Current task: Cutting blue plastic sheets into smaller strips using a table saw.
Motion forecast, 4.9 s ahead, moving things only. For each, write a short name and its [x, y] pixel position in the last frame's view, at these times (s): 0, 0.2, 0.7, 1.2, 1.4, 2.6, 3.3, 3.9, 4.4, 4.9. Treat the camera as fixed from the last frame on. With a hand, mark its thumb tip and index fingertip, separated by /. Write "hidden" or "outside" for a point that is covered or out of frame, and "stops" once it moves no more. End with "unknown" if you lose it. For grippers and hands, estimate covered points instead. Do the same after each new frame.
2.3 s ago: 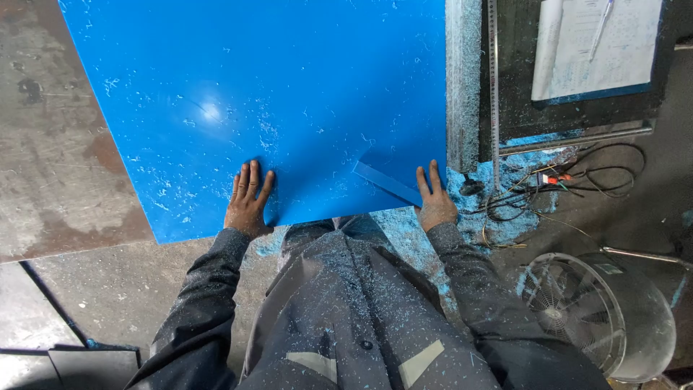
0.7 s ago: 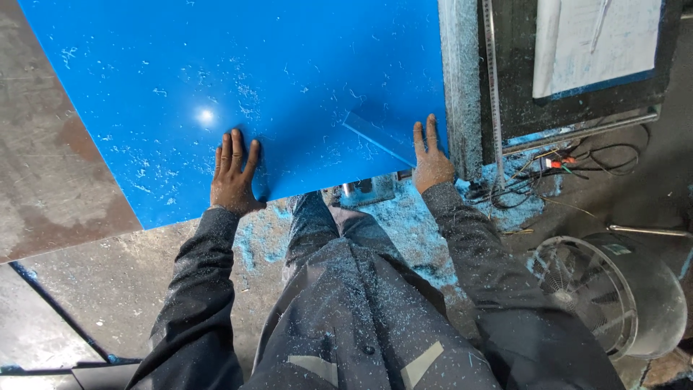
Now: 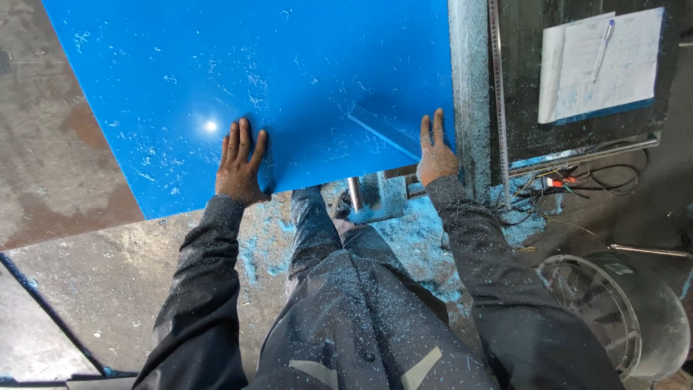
large blue plastic sheet: [269, 92] [268, 93] [255, 94] [256, 90] [254, 87] [248, 62] [246, 61] [232, 55] [241, 48] [234, 29]
blue plastic push stick: [384, 131] [385, 128] [434, 198] [436, 175] [434, 173] [438, 141] [439, 134] [429, 122] [435, 105] [440, 76]
rusty metal sliding saw table: [49, 135] [58, 137] [78, 168] [76, 161] [64, 156] [70, 130] [72, 129] [55, 118] [73, 122] [65, 98]
left hand: [270, 197]/[264, 131] [268, 193]/[261, 124] [262, 177]/[252, 108] [258, 176]/[249, 103] [256, 176]/[247, 101] [254, 147]/[243, 64] [254, 136]/[242, 52] [242, 120]/[227, 39] [237, 111]/[220, 26] [230, 84]/outside
right hand: [438, 152]/[427, 114] [434, 153]/[430, 115] [439, 231]/[431, 237] [438, 211]/[432, 227] [437, 210]/[431, 227] [440, 173]/[435, 198] [441, 164]/[436, 187] [428, 151]/[424, 176] [433, 139]/[430, 163] [439, 116]/[435, 143]

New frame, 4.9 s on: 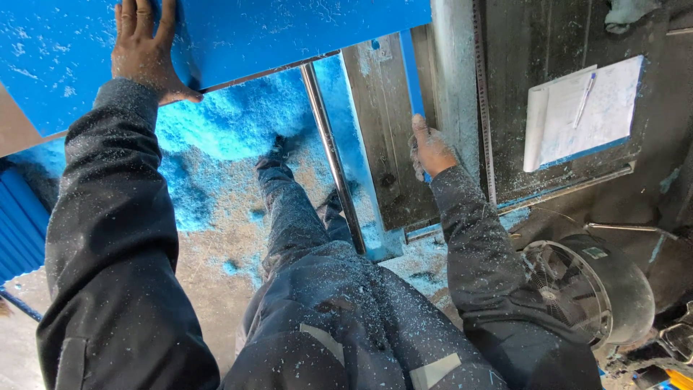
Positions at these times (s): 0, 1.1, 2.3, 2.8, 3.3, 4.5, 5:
large blue plastic sheet: [195, 41] outside outside [164, 16] [195, 34] [296, 157] [307, 179]
blue plastic push stick: [414, 85] outside outside outside outside [385, 246] [452, 269]
rusty metal sliding saw table: [13, 128] outside outside outside outside [130, 250] [149, 280]
left hand: [198, 97]/[164, 2] [194, 55]/outside [10, 43]/outside [34, 75]/outside [75, 156]/[97, 151] [245, 249]/[251, 235] [272, 279]/[276, 264]
right hand: [417, 119]/[415, 146] [361, 21]/[363, 42] [328, 32]/[366, 21] [328, 60]/[373, 43] [355, 111]/[365, 107] [346, 248]/[350, 253] [426, 256]/[433, 253]

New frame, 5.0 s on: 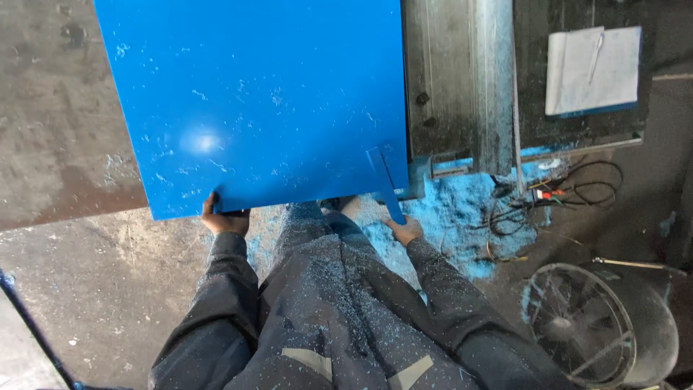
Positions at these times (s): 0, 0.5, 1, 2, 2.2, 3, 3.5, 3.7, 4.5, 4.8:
large blue plastic sheet: [260, 100] [267, 93] [250, 60] [301, 88] [301, 88] [300, 90] [300, 95] [296, 94] [311, 136] [311, 139]
blue plastic push stick: [387, 186] [400, 174] [386, 154] [440, 188] [441, 185] [439, 186] [449, 192] [476, 177] [413, 125] [423, 143]
rusty metal sliding saw table: [60, 114] [119, 135] stops
left hand: [208, 195]/[218, 185] [180, 189]/[172, 197] [143, 73]/[108, 79] [203, 113]/[171, 117] [199, 113]/[171, 117] [200, 110]/[168, 114] [207, 114]/[160, 102] [204, 116]/[163, 101] [283, 217]/[255, 183] [275, 250]/[272, 203]
right hand: [384, 220]/[393, 223] [385, 214]/[388, 210] [375, 189]/[372, 194] [432, 208]/[425, 211] [430, 208]/[424, 210] [429, 206]/[426, 210] [438, 209]/[427, 219] [444, 206]/[451, 209] [396, 171]/[418, 156] [425, 216]/[428, 184]

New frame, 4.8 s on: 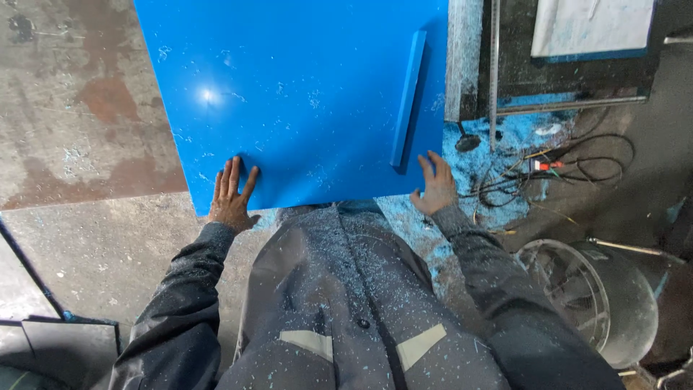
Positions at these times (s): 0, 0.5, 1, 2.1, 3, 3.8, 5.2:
large blue plastic sheet: [301, 100] [308, 83] [307, 76] [306, 74] [307, 67] [300, 36] [298, 65]
blue plastic push stick: [408, 99] [408, 99] [408, 99] [408, 99] [429, 96] [425, 133] [439, 145]
rusty metal sliding saw table: [78, 100] [78, 100] [78, 100] [78, 100] [78, 100] [41, 58] [104, 68]
left hand: [261, 217]/[257, 168] [262, 211]/[267, 166] [265, 215]/[269, 168] [266, 206]/[269, 160] [266, 198]/[269, 152] [261, 190]/[264, 141] [253, 161]/[248, 100]
right hand: [419, 189]/[424, 155] [413, 206]/[424, 160] [417, 206]/[426, 161] [413, 200]/[422, 161] [405, 154]/[425, 146] [406, 177]/[431, 172] [417, 193]/[422, 198]

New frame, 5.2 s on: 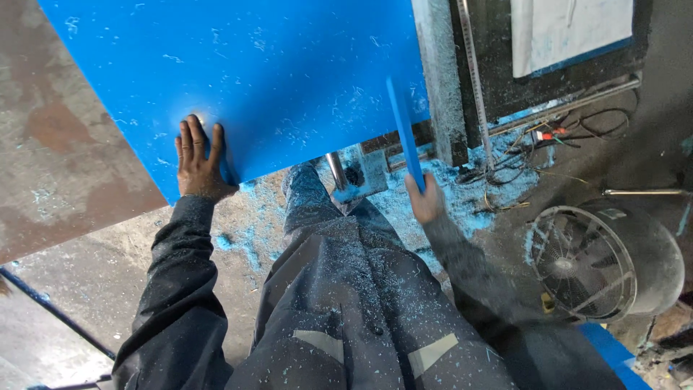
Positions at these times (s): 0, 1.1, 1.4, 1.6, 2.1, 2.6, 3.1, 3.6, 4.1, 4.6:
large blue plastic sheet: [260, 78] [260, 75] [255, 71] [257, 69] [250, 62] [236, 21] [228, 3] [234, 5] [235, 12] [226, 17]
blue plastic push stick: [406, 135] [414, 162] [416, 160] [416, 157] [416, 153] [417, 149] [416, 135] [419, 115] [418, 92] [417, 82]
rusty metal sliding saw table: [60, 135] [55, 128] [44, 128] [44, 130] [32, 128] outside outside outside [3, 62] [14, 64]
left hand: [240, 182]/[217, 125] [234, 183]/[213, 116] [229, 179]/[213, 113] [229, 177]/[211, 111] [229, 174]/[209, 107] [229, 170]/[207, 103] [220, 155]/[199, 82] [216, 136]/[193, 54] [211, 120]/[184, 33] [208, 111]/[177, 24]
right hand: [407, 179]/[414, 182] [416, 201]/[420, 207] [418, 197]/[421, 208] [419, 194]/[424, 203] [420, 186]/[423, 203] [422, 180]/[437, 184] [420, 164]/[435, 171] [424, 146]/[431, 163] [425, 126]/[440, 133] [423, 120]/[442, 124]

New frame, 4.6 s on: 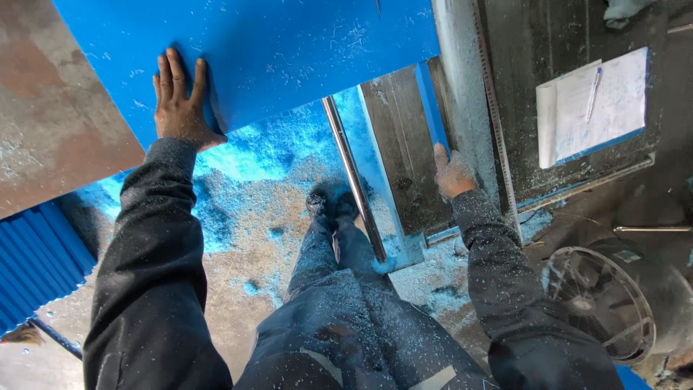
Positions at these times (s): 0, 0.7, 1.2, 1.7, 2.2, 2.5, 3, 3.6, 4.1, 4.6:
large blue plastic sheet: [249, 52] [229, 46] [219, 34] [187, 22] [186, 15] [192, 8] [197, 31] [220, 44] [245, 74] [288, 111]
blue plastic push stick: [432, 112] [431, 90] [433, 43] [377, 14] [203, 1] [203, 1] [213, 31] [186, 60] stops
rusty metal sliding saw table: [52, 108] [60, 102] [43, 86] outside outside outside outside outside [13, 128] [90, 189]
cut blue plastic strip: hidden [410, 21] outside hidden hidden hidden hidden hidden hidden hidden
left hand: [227, 140]/[202, 59] [215, 119]/[186, 41] [211, 110]/[180, 25] [149, 111]/[95, 34] [114, 75]/[51, 23] [103, 51]/[16, 19] [122, 119]/[67, 103] [107, 125]/[134, 124] [144, 156]/[159, 142] [214, 224]/[220, 211]
right hand: [437, 147]/[455, 150] [437, 131]/[447, 155] [447, 78]/[458, 104] [403, 90]/[400, 102] [286, 55]/[292, 73] [299, 43]/[319, 48] [241, 108]/[243, 109] [303, 90]/[310, 95] [320, 110]/[325, 99] [373, 227]/[378, 237]

